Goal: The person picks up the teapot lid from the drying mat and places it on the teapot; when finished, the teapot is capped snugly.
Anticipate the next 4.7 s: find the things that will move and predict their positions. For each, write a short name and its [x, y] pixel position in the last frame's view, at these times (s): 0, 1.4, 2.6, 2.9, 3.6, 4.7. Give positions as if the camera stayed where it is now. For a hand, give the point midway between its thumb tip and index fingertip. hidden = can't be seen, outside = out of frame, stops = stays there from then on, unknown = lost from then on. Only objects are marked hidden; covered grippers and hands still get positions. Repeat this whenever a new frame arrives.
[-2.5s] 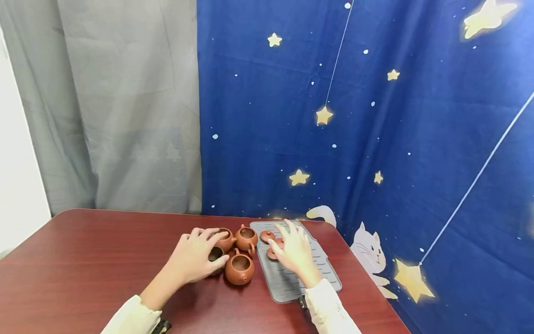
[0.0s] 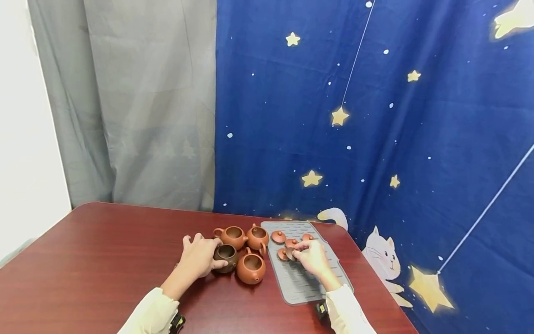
dark brown teapot lid: [291, 253] [243, 245] [225, 249] [224, 250] [227, 250] hidden
left hand: [218, 257] [218, 257] [218, 257] [218, 258] [218, 257] [240, 262]
right hand: [289, 252] [240, 242] [223, 245] [221, 247] [235, 242] [285, 239]

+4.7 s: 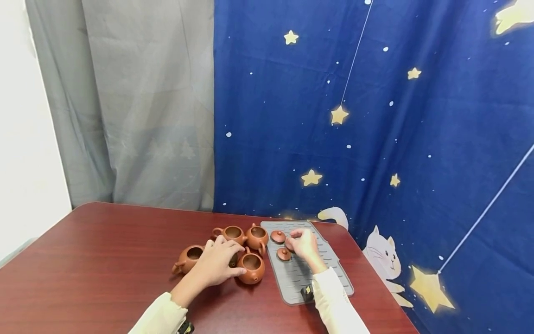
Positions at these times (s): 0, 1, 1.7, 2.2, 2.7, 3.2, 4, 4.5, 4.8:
red clay teapot lid: [290, 244] [290, 244] [290, 245] [288, 246] [280, 250] [262, 255] [253, 257] [250, 260] [249, 261]
right hand: [285, 238] [288, 243] [287, 244] [286, 243] [276, 247] [258, 253] [250, 255] stops

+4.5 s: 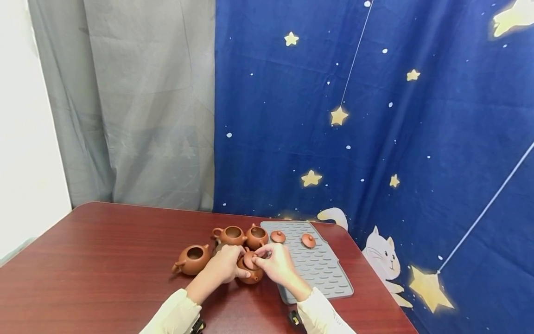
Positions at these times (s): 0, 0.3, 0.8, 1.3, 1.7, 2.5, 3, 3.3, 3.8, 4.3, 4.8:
left hand: [243, 268] [243, 268] [243, 270] [242, 270] [243, 268] [221, 255] [197, 254] [191, 259] stops
right hand: [249, 258] [248, 257] [247, 258] [247, 258] [256, 253] [275, 249] [281, 248] [279, 252] [279, 257] [279, 256] [278, 252]

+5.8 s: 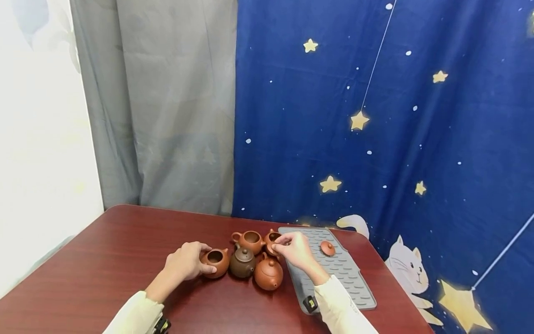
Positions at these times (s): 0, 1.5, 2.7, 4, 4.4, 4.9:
red clay teapot lid: [273, 248] [238, 249] [215, 255] stops
left hand: [209, 262] [209, 260] [208, 261] [208, 260] [208, 260] [216, 248]
right hand: [268, 247] [234, 249] [211, 254] [215, 253] [234, 245] [262, 240]

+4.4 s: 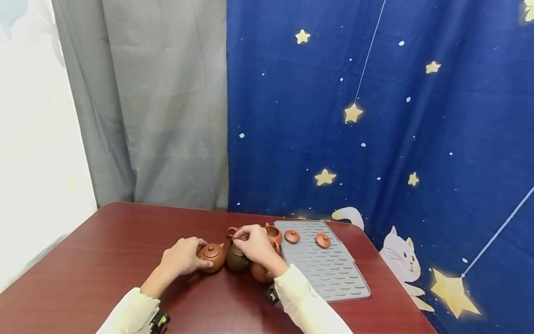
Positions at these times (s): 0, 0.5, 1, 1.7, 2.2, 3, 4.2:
red clay teapot lid: [292, 237] [292, 237] [292, 237] [292, 237] [291, 236] [290, 237] [281, 228]
left hand: [204, 256] [212, 244] [224, 235] [235, 230] [236, 232] stops
right hand: [229, 241] [257, 234] [277, 234] [288, 231] [286, 235] [287, 237] [277, 226]

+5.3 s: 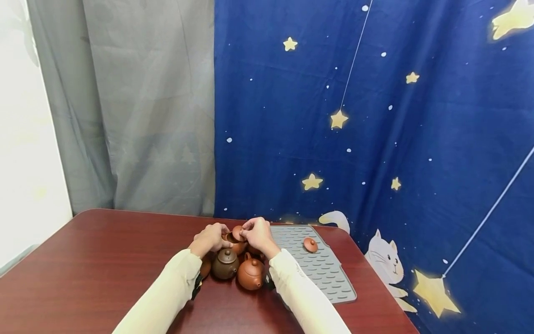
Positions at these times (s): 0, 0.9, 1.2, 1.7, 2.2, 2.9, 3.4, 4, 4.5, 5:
left hand: [224, 241] [224, 241] [223, 241] [224, 241] [224, 241] [224, 241] [239, 234] [247, 236] [250, 239] [250, 241]
right hand: [236, 232] [231, 233] [230, 233] [229, 234] [232, 238] [246, 237] [260, 237] [279, 238] [296, 240] [301, 241]

